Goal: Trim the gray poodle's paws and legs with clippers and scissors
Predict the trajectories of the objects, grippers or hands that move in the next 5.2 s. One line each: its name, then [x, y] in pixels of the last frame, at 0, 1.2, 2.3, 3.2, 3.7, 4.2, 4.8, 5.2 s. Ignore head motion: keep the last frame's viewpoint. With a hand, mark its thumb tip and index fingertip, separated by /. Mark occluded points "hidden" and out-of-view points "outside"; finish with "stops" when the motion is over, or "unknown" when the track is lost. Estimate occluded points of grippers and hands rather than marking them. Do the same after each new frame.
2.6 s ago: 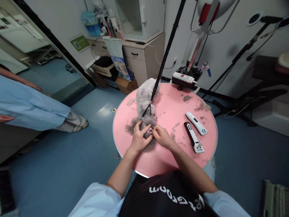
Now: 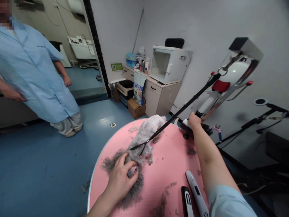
silver scissor-style forceps: hidden hidden outside [144, 216] outside outside stops
left hand: [134, 171]/[136, 167] [135, 176]/[136, 168] [136, 180]/[137, 170] [136, 182]/[137, 173] [136, 184]/[137, 175] [135, 185]/[137, 176] stops

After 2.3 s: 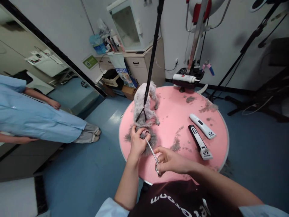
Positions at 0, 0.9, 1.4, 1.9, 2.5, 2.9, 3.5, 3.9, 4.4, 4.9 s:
silver scissor-style forceps: [154, 156] [157, 146] [159, 149] [161, 151] [163, 151] [163, 152] [164, 155] [164, 156] [165, 150] [169, 147]
left hand: [148, 134]/[146, 129] [149, 136]/[147, 131] [149, 137]/[148, 132] [149, 138]/[148, 133] [150, 139]/[149, 134] [150, 139]/[149, 134] [151, 139]/[148, 133] [151, 139]/[149, 134] [150, 138]/[149, 133] [154, 150]/[155, 143]
right hand: [158, 170]/[153, 156] [158, 158]/[154, 151] [158, 159]/[155, 153] [159, 160]/[155, 154] [162, 162]/[157, 155] [161, 165]/[157, 156] [159, 165]/[156, 157] [159, 164]/[156, 156] [160, 160]/[158, 154] [169, 160]/[167, 150]

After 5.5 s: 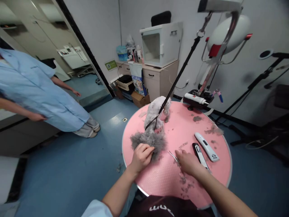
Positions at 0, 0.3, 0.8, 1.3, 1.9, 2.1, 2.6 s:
silver scissor-style forceps: [177, 162] [183, 163] stops
left hand: [151, 151]/[155, 149] [151, 157]/[155, 156] [150, 139]/[149, 136] [144, 143]/[145, 143] stops
right hand: [183, 162]/[176, 154] [151, 140]/[148, 137] [154, 141]/[150, 136] [150, 148]/[147, 148] [151, 139]/[151, 142] [149, 143]/[149, 141] [150, 143]/[150, 143]

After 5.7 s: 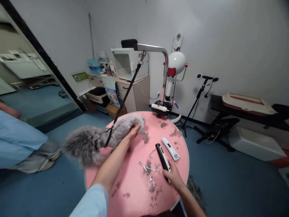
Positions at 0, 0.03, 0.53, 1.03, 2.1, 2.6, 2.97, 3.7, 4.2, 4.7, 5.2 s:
gray poodle: [111, 136] [111, 137] [110, 139] [106, 139] [99, 136] [101, 135] [101, 134] [98, 134] [103, 136] stops
black and white clippers: [163, 159] [164, 159] [146, 159] [147, 168] [117, 139] [119, 140] [128, 136] [148, 146] [154, 158] stops
left hand: [141, 123]/[141, 125] [141, 125]/[141, 127] [126, 152]/[126, 152] [133, 157]/[137, 161] [122, 160]/[124, 168] [118, 161]/[122, 167] [117, 160]/[122, 167] [112, 162]/[116, 154] [130, 181]/[132, 183] [113, 166]/[118, 167] [118, 170]/[119, 178]
right hand: [162, 168]/[162, 161] [162, 167]/[162, 160] [144, 164]/[143, 161] [142, 177]/[142, 171] [114, 146]/[115, 141] [115, 148]/[117, 143] [121, 144]/[122, 141] [146, 142]/[145, 145] [137, 157]/[136, 158] [125, 161]/[126, 172] [130, 156]/[129, 165]

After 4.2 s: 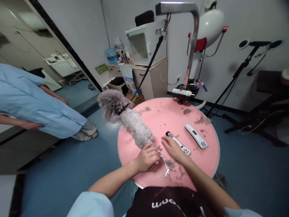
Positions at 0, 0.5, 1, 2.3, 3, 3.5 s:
left hand: [159, 161]/[160, 163] [142, 146]/[145, 148] [147, 150]/[147, 157] [141, 142]/[141, 146] [141, 141]/[142, 145] [139, 140]/[140, 145]
right hand: [162, 141]/[161, 142] [152, 143]/[154, 153] [156, 139]/[156, 147] [142, 145]/[146, 148] [142, 144]/[143, 145] [142, 143]/[142, 144]

